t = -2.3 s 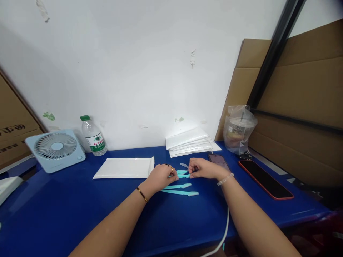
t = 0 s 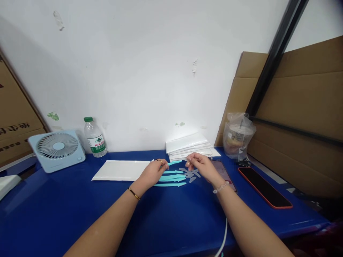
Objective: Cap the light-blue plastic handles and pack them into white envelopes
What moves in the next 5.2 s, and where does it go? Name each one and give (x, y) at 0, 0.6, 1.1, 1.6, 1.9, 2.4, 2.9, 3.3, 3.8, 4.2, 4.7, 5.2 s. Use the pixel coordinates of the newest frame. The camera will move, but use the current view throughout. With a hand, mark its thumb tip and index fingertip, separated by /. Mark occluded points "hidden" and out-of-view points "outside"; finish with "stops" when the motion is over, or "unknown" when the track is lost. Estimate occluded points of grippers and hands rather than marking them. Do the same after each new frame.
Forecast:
left hand: (168, 164)/(168, 170) (167, 168)/(166, 163) (165, 173)/(164, 174) (165, 168)/(164, 170) (165, 167)/(163, 169) (167, 168)/(166, 170) (168, 176)/(167, 176) (171, 183)/(169, 182) (169, 173)/(168, 175) (166, 168)/(164, 170) (166, 170)/(165, 172) (172, 180)/(169, 180)
right hand: (189, 157)/(188, 161) (187, 158)/(187, 163) (184, 168)/(183, 169) (189, 157)/(189, 155) (189, 155)/(192, 160) (180, 162)/(184, 166) (183, 170)/(182, 171) (190, 169)/(187, 168) (190, 167)/(190, 167) (190, 159)/(189, 160) (184, 165)/(183, 167) (191, 175)/(191, 175)

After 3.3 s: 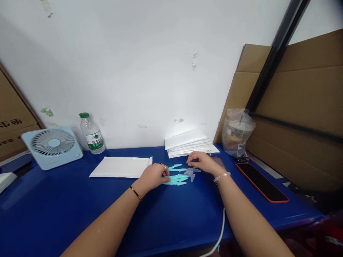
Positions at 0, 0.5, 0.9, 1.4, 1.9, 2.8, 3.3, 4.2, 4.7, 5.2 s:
left hand: (170, 179)/(168, 179) (167, 169)/(166, 171) (164, 164)/(162, 167) (165, 166)/(163, 168) (170, 177)/(168, 177) (169, 174)/(167, 175) (170, 173)/(169, 172) (169, 169)/(166, 171) (168, 169)/(168, 169) (171, 178)/(169, 181)
right hand: (188, 165)/(186, 164) (189, 163)/(189, 163) (189, 155)/(188, 157) (183, 161)/(182, 164) (189, 171)/(190, 171) (184, 172)/(184, 172) (198, 168)/(195, 168) (188, 169)/(186, 167) (184, 169)/(181, 167) (191, 176)/(190, 175)

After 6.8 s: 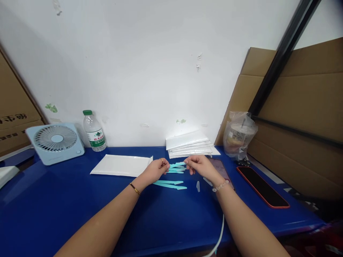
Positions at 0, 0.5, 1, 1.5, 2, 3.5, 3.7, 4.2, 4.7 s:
bunch of light-blue plastic handles: (174, 172) (174, 172) (174, 172) (174, 172) (174, 172) (175, 171) (177, 176) (175, 193) (188, 223)
light-blue plastic handle: (170, 182) (174, 183) (174, 176) (176, 173) hidden hidden hidden hidden hidden
left hand: (170, 165)/(168, 169) (172, 180)/(172, 177) (171, 175)/(169, 177) (173, 174)/(173, 170) (173, 183)/(172, 183) (174, 179)/(170, 161) (174, 179)/(176, 172) (176, 187)/(173, 181) (182, 201)/(177, 191)
right hand: (185, 160)/(187, 167) (199, 190)/(195, 183) (190, 175)/(187, 173) (187, 174)/(186, 172) (199, 178)/(197, 178) (183, 184)/(178, 161) (181, 182)/(176, 169) (181, 187)/(177, 181) (188, 196)/(182, 189)

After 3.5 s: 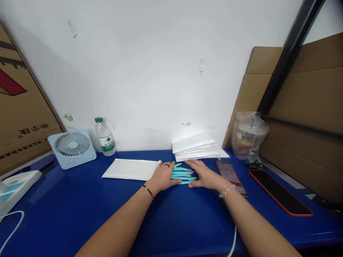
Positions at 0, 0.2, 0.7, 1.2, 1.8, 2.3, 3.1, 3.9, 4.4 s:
white padded envelope: (132, 169) (132, 169) (132, 169) (132, 169) (132, 169) (132, 169) (129, 173) (165, 190) (167, 184)
bunch of light-blue plastic handles: (182, 174) (186, 178) (183, 187) (191, 200) (182, 202) (216, 249) (222, 198) (228, 188) (199, 154)
left hand: (182, 182)/(178, 164) (182, 183)/(184, 175) (184, 191)/(181, 184) (191, 205)/(185, 195) (198, 195)/(194, 199) outside (134, 189)/(140, 164) (168, 203)/(171, 184) (181, 186)/(174, 167)
right hand: (191, 188)/(185, 164) (189, 186)/(184, 173) (189, 191)/(185, 185) (197, 200)/(191, 193) (181, 186)/(174, 185) outside (210, 178)/(210, 193) (229, 168)/(220, 171) (174, 156)/(176, 147)

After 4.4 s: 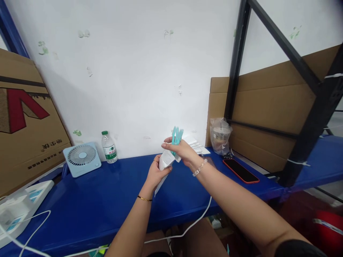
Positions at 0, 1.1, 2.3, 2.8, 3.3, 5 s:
white padded envelope: (163, 170) (159, 187) (153, 182) (132, 159) (141, 160) (141, 160)
white padded envelope: (186, 139) (186, 139) (186, 139) (186, 139) (176, 144) (162, 152)
left hand: (172, 167)/(167, 158) (157, 212)/(158, 198) (154, 204)/(156, 198) (139, 200)/(138, 190) unknown
right hand: (164, 145)/(166, 142) (172, 203)/(170, 202) (164, 197)/(166, 200) (152, 154)/(152, 158) (186, 142)/(183, 142) (174, 166)/(172, 170)

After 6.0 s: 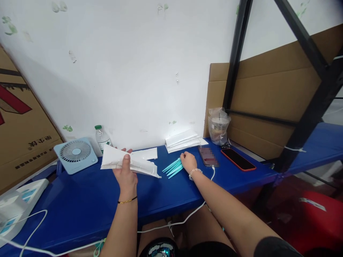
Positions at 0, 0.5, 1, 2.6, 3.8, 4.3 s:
white padded envelope: (130, 161) (136, 157) (136, 159) (123, 176) stops
left hand: (129, 155)/(117, 149) (134, 151)/(125, 144) (123, 155)/(125, 150) unknown
right hand: (183, 154)/(183, 159) (178, 158)/(178, 161) (162, 169)/(160, 164) (177, 160)/(175, 160) (180, 166)/(182, 166) (180, 167)/(182, 166)

